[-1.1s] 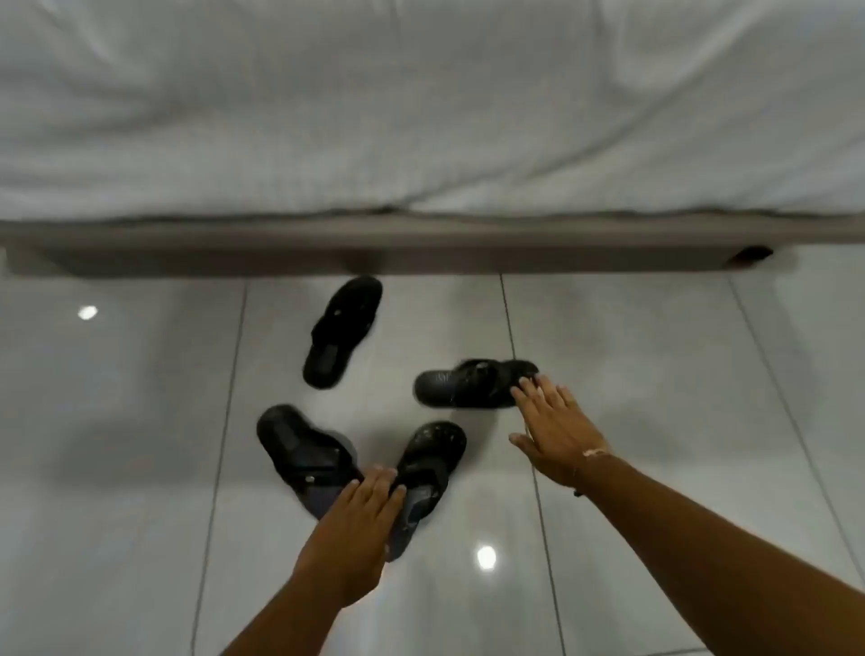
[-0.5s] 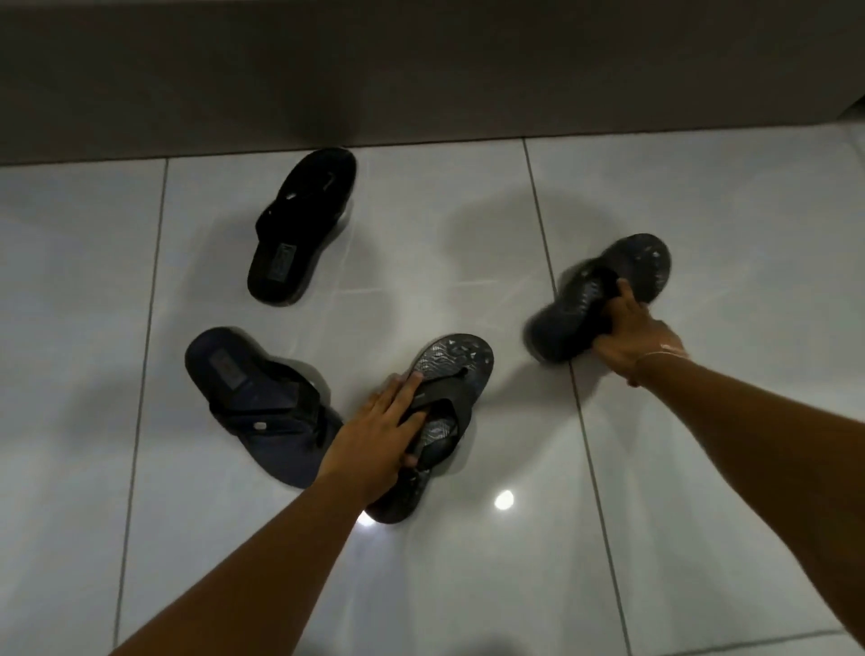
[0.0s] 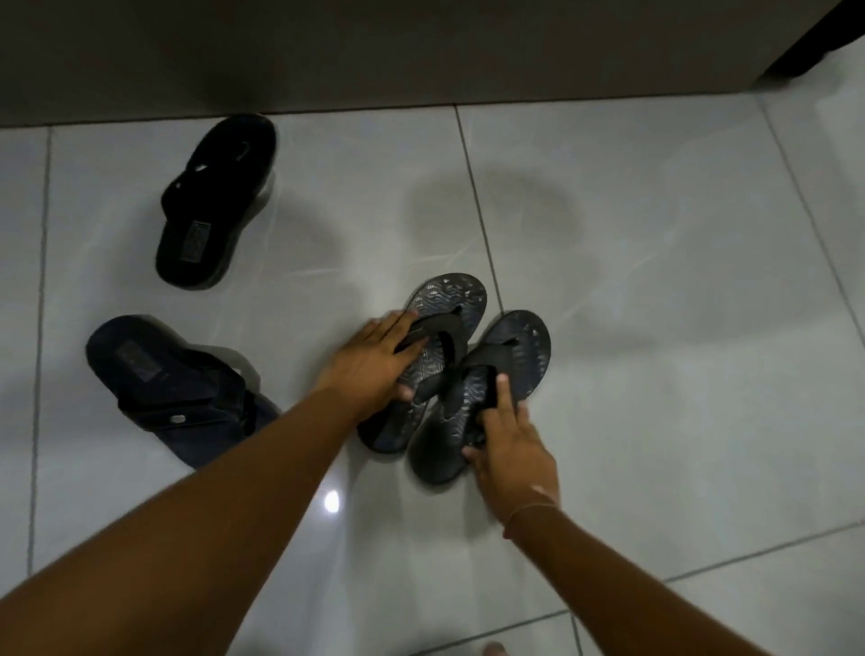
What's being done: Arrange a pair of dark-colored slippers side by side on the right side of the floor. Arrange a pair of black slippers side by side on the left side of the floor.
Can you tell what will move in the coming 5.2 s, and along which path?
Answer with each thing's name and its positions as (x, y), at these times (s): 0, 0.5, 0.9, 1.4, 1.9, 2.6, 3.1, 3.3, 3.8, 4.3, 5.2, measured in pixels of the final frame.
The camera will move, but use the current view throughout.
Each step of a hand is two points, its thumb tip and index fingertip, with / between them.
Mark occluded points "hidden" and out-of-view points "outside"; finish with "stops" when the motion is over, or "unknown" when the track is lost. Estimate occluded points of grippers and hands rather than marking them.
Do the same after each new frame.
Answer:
dark textured flip-flop: (426, 360) (415, 347) (464, 332) (524, 360) (571, 403) (507, 346) (507, 346) (507, 346) (507, 346) (507, 346) hidden
dark textured flip-flop: (481, 394) (468, 409) (477, 422) (449, 437) (501, 403) (511, 410) stops
black slipper with heel label: (180, 394) (180, 394) (180, 394) (180, 394) (180, 394) (178, 403) (134, 416) (121, 431) (105, 432) (58, 489) outside
black slipper with heel label: (216, 200) (216, 200) (216, 200) (216, 200) (216, 200) (216, 200) (271, 275) (340, 324) (253, 348) (204, 417) outside
left hand: (412, 392)/(426, 332) (431, 445)/(384, 392) (414, 372)/(416, 321) (473, 377)/(475, 314) (491, 453)/(504, 362) (206, 455)/(143, 374) (160, 473)/(115, 381) (141, 488)/(106, 390) (127, 489)/(97, 389) (73, 547)/(73, 437) outside
right hand: (467, 447)/(478, 420) (495, 369)/(452, 303) (505, 416)/(517, 341) (539, 417)/(569, 379) (584, 468)/(568, 403) (221, 287)/(206, 229) (258, 370)/(237, 332) (285, 423)/(283, 373) (204, 303)/(183, 266) (169, 444)/(199, 389) outside

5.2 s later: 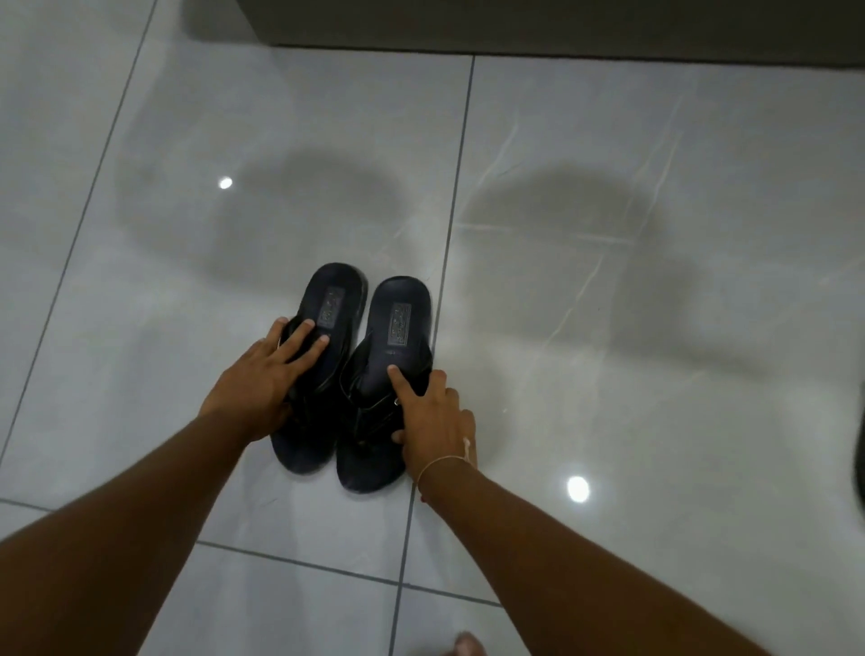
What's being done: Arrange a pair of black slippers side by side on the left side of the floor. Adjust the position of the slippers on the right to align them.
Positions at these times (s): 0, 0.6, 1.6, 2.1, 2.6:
dark textured flip-flop: (860, 453) (860, 453) outside outside outside
black slipper with heel label: (319, 368) (333, 363) hidden hidden (485, 366)
left hand: (291, 407)/(322, 335) (328, 411)/(345, 320) outside outside (776, 501)/(775, 398)
right hand: (402, 427)/(400, 361) (455, 469)/(452, 383) outside outside outside

